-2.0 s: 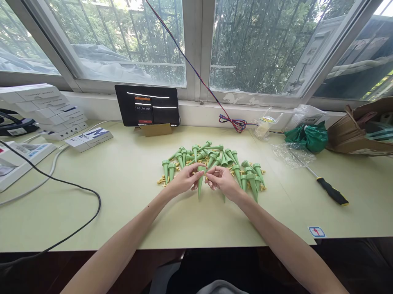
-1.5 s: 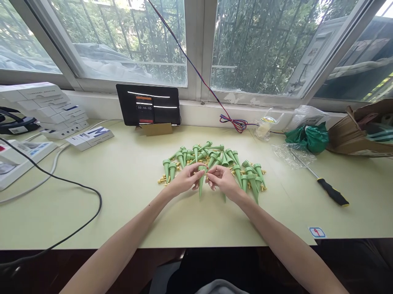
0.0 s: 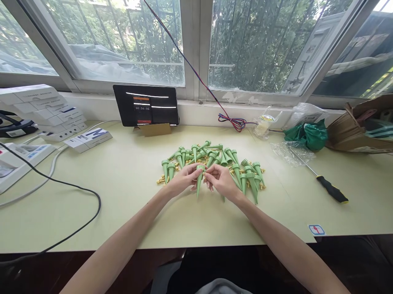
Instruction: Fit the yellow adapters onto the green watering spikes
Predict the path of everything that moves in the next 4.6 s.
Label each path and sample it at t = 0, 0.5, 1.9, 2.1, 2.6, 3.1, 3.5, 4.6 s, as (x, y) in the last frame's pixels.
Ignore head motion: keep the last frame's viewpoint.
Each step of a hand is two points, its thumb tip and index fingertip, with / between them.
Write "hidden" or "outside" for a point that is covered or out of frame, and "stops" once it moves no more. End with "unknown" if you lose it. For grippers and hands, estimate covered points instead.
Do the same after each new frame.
green watering spike: (199, 181) (199, 179) (183, 165) (186, 168) (197, 189) stops
yellow adapter: (204, 175) (204, 174) (189, 159) (191, 162) (203, 185) stops
left hand: (206, 170)/(209, 170) (204, 167)/(208, 170) (187, 153)/(185, 156) (191, 154)/(189, 158) (205, 177)/(205, 177) (202, 179)/(192, 185) (189, 164)/(189, 168) (179, 169)/(181, 171)
right hand: (203, 173)/(208, 176) (203, 172)/(208, 176) (208, 167)/(207, 167) (208, 169)/(206, 169) (211, 166)/(210, 167) (210, 166)/(209, 168) (210, 167)/(208, 169) (212, 165)/(211, 166)

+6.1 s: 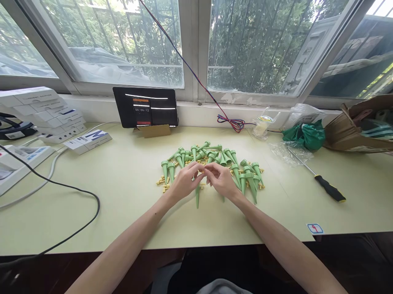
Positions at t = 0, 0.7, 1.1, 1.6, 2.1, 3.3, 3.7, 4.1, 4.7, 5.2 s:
green watering spike: (197, 193) (197, 193) (197, 190) (195, 185) (193, 179) (194, 178) (195, 178) stops
yellow adapter: (202, 187) (202, 187) (202, 186) (201, 178) hidden (199, 171) (201, 171) stops
left hand: (205, 173)/(204, 174) (204, 175)/(200, 174) (201, 179)/(199, 180) (198, 171)/(198, 175) (199, 166)/(199, 169) (200, 167)/(196, 165) (201, 169)/(197, 166) (202, 170)/(199, 167) stops
right hand: (204, 170)/(202, 170) (208, 167)/(208, 168) (208, 167)/(210, 164) (206, 167)/(208, 167) (206, 169)/(205, 169) (204, 172)/(204, 169) (203, 172)/(204, 167) (202, 172)/(204, 169) (202, 173)/(204, 169) (204, 170)/(203, 172)

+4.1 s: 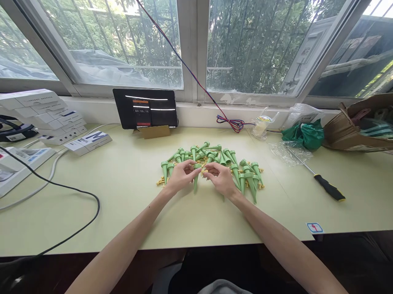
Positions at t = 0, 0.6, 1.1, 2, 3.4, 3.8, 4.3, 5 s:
green watering spike: (196, 180) (196, 179) (197, 179) (197, 179) (199, 179) (197, 177) (199, 174) (205, 167)
left hand: (202, 170)/(198, 167) (202, 169)/(198, 166) (204, 171)/(199, 166) (204, 171)/(199, 166) (205, 171)/(200, 167) (203, 169)/(200, 165) (204, 166)/(200, 163) (214, 163)/(212, 160)
right hand: (202, 172)/(204, 169) (202, 173)/(203, 169) (203, 170)/(203, 173) (203, 170)/(203, 171) (204, 170)/(204, 170) (205, 168)/(206, 175) (206, 167)/(206, 170) (211, 162)/(212, 168)

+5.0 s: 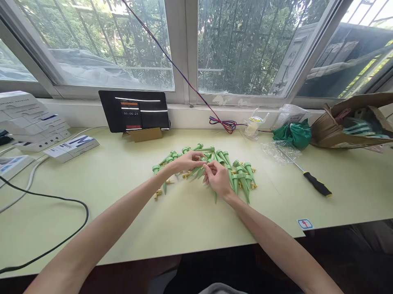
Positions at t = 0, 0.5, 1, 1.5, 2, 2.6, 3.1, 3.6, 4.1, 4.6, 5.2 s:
green watering spike: (199, 170) (184, 181) (186, 180) (187, 176) (176, 192) (190, 187) (189, 186) (182, 179) (181, 183) stops
yellow adapter: (195, 174) (192, 176) (194, 176) (196, 173) (184, 185) (195, 179) (194, 178) (186, 172) (187, 175) stops
small yellow valve screw: (196, 172) (194, 174) (196, 174) (198, 172) (186, 183) (195, 177) (195, 177) (188, 170) (190, 174) stops
left hand: (208, 165)/(205, 162) (191, 172)/(191, 170) (197, 175)/(194, 173) (199, 171)/(197, 170) (184, 183)/(182, 180) (193, 177)/(190, 175) (190, 177)/(189, 175) (181, 171)/(180, 167) (184, 178)/(184, 169) (186, 179)/(186, 170) (186, 180)/(186, 172)
right hand: (204, 165)/(206, 170) (193, 176)/(193, 180) (195, 175)/(196, 179) (197, 174)/(197, 177) (185, 189)/(186, 186) (194, 178)/(194, 179) (194, 179)/(193, 177) (189, 172)/(188, 174) (192, 177)/(189, 178) (191, 177)/(191, 181) (191, 179)/(191, 182)

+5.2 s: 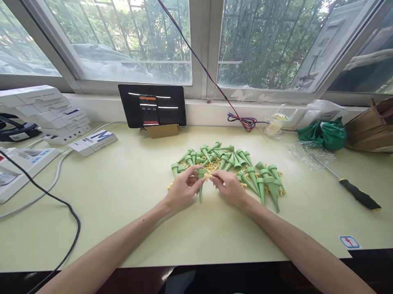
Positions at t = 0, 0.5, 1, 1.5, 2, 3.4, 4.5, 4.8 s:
green watering spike: (201, 185) (201, 186) (201, 186) (201, 186) (202, 186) (205, 195) (210, 197) (219, 198)
yellow adapter: (207, 176) (208, 178) (208, 178) (208, 178) (208, 178) (210, 189) (217, 192) (220, 188)
left hand: (206, 179)/(205, 170) (207, 181)/(206, 172) (207, 182)/(206, 173) (207, 181)/(205, 172) (207, 181)/(206, 173) (206, 186)/(208, 181) (206, 190)/(212, 182) (214, 200)/(221, 190)
right hand: (210, 178)/(209, 181) (212, 177)/(213, 186) (212, 178)/(213, 184) (211, 179)/(210, 180) (211, 179)/(211, 183) (211, 185)/(215, 191) (221, 167)/(221, 170) (239, 148)/(243, 143)

